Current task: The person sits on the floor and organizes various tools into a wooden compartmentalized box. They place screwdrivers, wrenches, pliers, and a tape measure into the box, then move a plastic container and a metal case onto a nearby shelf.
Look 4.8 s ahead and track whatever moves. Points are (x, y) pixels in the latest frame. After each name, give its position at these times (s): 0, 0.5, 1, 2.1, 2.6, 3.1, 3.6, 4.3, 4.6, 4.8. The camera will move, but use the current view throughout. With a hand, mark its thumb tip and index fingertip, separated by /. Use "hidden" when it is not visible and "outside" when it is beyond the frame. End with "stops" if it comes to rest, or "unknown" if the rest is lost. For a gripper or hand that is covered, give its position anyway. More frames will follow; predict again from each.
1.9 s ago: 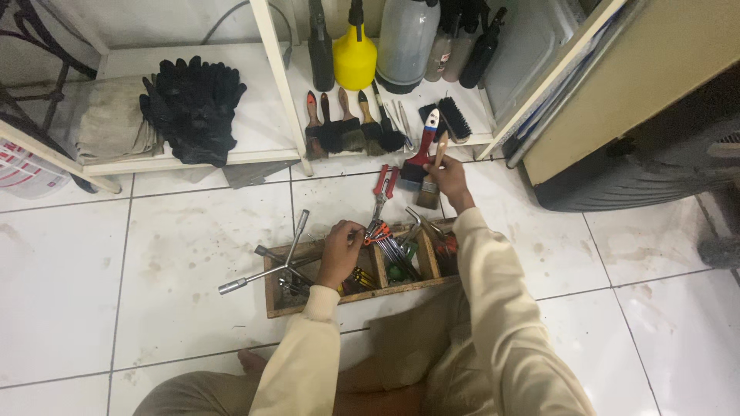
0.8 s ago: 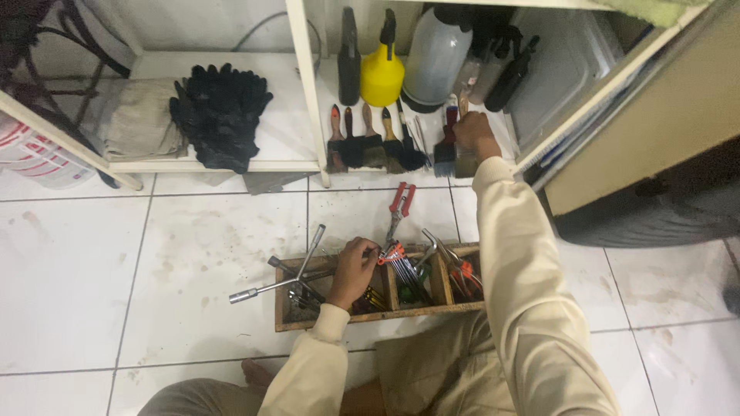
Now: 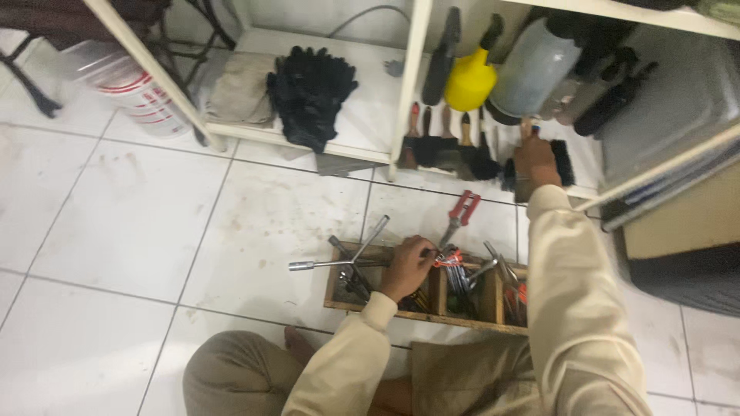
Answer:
paintbrush with red, white-tipped handle: (512, 169) (536, 144) (536, 146) stops
red-handled shears: (459, 217) (459, 217) (459, 217) (475, 221) (475, 214) (485, 214) (484, 224) (514, 230) (536, 234) (536, 243)
right hand: (525, 144)/(528, 141) (514, 138)/(538, 130) (523, 151)/(524, 146) (483, 223)/(485, 207) (486, 227)/(489, 210) (488, 227)/(499, 220) (493, 226)/(498, 226) (521, 240)/(529, 234) (540, 243)/(550, 246) (541, 256)/(550, 252)

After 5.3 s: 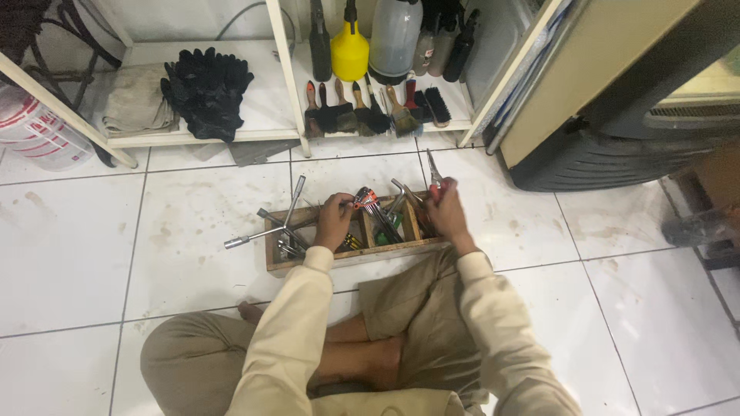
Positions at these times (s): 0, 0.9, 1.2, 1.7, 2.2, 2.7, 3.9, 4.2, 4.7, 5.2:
red-handled shears: (436, 180) (426, 205) (427, 209) (421, 208) (415, 199) stops
long grey metal case: (260, 151) (260, 151) (260, 151) (260, 151) (260, 151) (254, 153) (247, 188) (239, 195) (242, 188) (236, 179)
left hand: (352, 204)/(353, 201) (342, 218)/(345, 205) (299, 206)/(305, 207) (248, 201)/(253, 201) (274, 200)/(280, 208) (280, 210)/(284, 223) (234, 221)/(218, 194) (224, 218)/(200, 190) (207, 194)/(200, 196) (216, 184)/(221, 184)
right hand: (429, 199)/(442, 180) (427, 210)/(434, 207) (435, 211)/(441, 212) (426, 213)/(428, 216) (284, 153)/(282, 156) (276, 167)/(269, 157) (273, 187)/(252, 164) (275, 205)/(253, 174) (273, 199)/(254, 168) (267, 170)/(260, 142)

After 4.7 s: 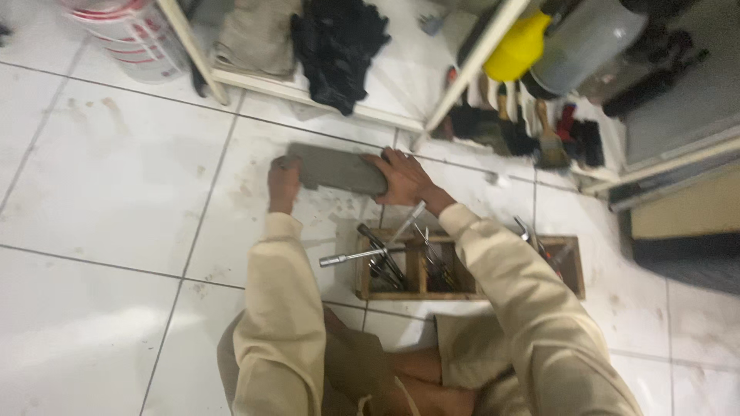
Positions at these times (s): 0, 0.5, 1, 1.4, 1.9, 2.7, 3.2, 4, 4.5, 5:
long grey metal case: (338, 170) (336, 158) (326, 150) (326, 159) (332, 165) (329, 164) (306, 149) (339, 103) (403, 70) (397, 83)
small white object: (497, 179) (497, 179) (486, 166) (481, 161) (466, 186) hidden hidden hidden hidden hidden
left hand: (295, 160)/(283, 158) (315, 160)/(316, 157) (312, 147)/(306, 150) (311, 153)/(300, 163) (314, 162)/(308, 173) (313, 162)/(304, 171) (287, 144)/(281, 151) (309, 120)/(316, 113) (280, 122)/(291, 117) (310, 130)/(321, 126)
right hand: (376, 199)/(365, 156) (391, 173)/(391, 135) (491, 189)/(492, 164) (478, 175)/(491, 165) (467, 194)/(461, 173) (575, 263)/(585, 244) (449, 213)/(444, 178) (340, 142)/(360, 84) (382, 92)/(421, 59) (377, 97)/(417, 79)

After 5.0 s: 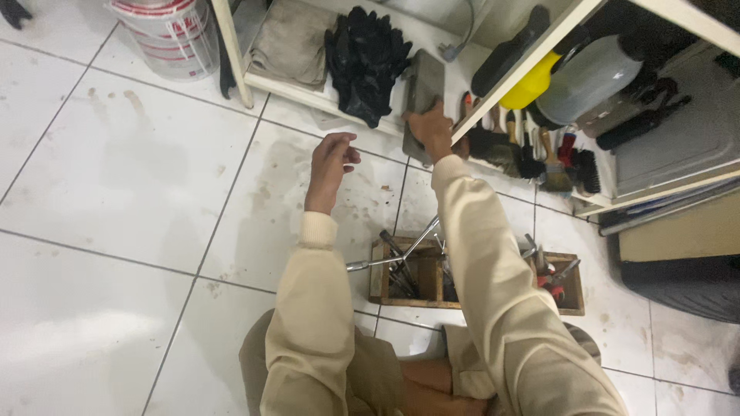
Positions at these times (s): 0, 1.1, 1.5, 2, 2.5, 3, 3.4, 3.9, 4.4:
long grey metal case: (424, 104) (442, 86) (437, 85) (437, 85) (437, 85) (438, 88) (440, 77) stops
clear plastic container with black block: (331, 121) (331, 121) (331, 121) (322, 118) (309, 137) (317, 153) (304, 155) (267, 141) (306, 124)
left hand: (346, 140)/(355, 138) (351, 138)/(361, 138) (300, 146)/(316, 173) (311, 160)/(306, 153) (302, 159)/(290, 171) (300, 178)/(297, 183) (289, 177)/(285, 186) (234, 167)/(238, 185) (268, 153)/(273, 171)
right hand: (404, 115)/(440, 102) (416, 97)/(454, 80) (395, 123)/(397, 128) (331, 152)/(323, 133) (335, 183)/(330, 175) (413, 136)/(417, 107) (419, 119)/(423, 93) (362, 90)/(381, 64) (345, 92)/(357, 63)

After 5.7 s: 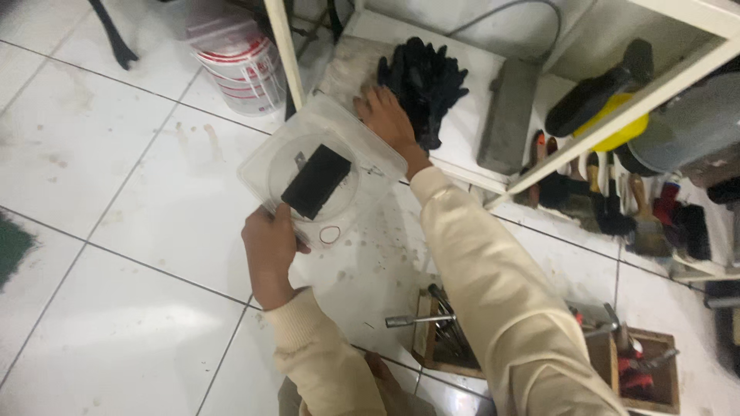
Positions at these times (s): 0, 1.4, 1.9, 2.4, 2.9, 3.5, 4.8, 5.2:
long grey metal case: (508, 116) (508, 116) (517, 110) (521, 131) stops
clear plastic container with black block: (320, 173) (379, 159) (405, 169) (447, 154) (485, 99) (497, 82) (531, 72) (530, 68)
left hand: (282, 211)/(293, 219) (330, 196)/(335, 199) (362, 195)/(336, 177) (401, 165)/(370, 140) (442, 122)/(404, 99) (477, 107)/(427, 94) (518, 94)/(469, 91) (502, 110)/(495, 106)
right hand: (355, 122)/(356, 102) (444, 100)/(437, 108) (477, 140)/(513, 122) (482, 164)/(496, 129) (543, 274)/(522, 244) outside/(643, 413) outside/(655, 396) (530, 197)/(515, 181)

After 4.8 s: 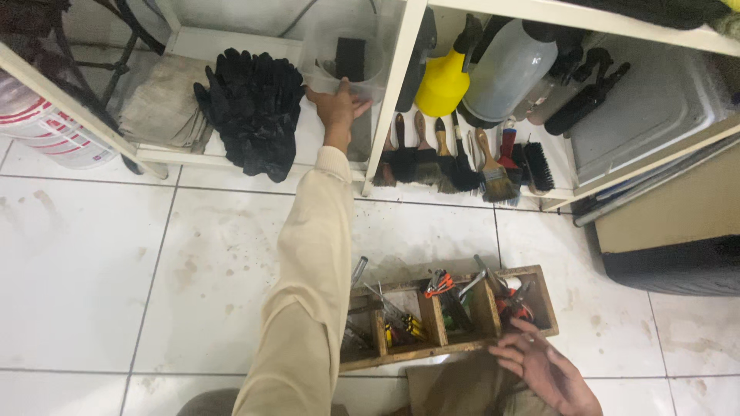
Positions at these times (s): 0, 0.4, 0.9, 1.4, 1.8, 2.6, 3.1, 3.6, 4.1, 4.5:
wooden compartment toolbox: (434, 318) (434, 318) (434, 318) (434, 318) (434, 318) (434, 318) (426, 303) (410, 288) (404, 266) (443, 251)
left hand: (345, 80)/(307, 86) (333, 99)/(331, 96) (311, 102)/(309, 67) (322, 113)/(329, 73) (335, 149)/(332, 137) (282, 317)/(248, 289) (315, 320)/(300, 310) (302, 281)/(291, 278) (299, 269)/(289, 267) (343, 251)/(332, 248)
right hand: (547, 349)/(512, 324) (354, 178)/(339, 166) (335, 120)/(347, 71) (335, 116)/(366, 78) (327, 167)/(325, 126) (383, 288)/(376, 250) (545, 275)/(552, 264) (510, 282)/(521, 258) (506, 252)/(513, 231) (546, 249)/(551, 236)

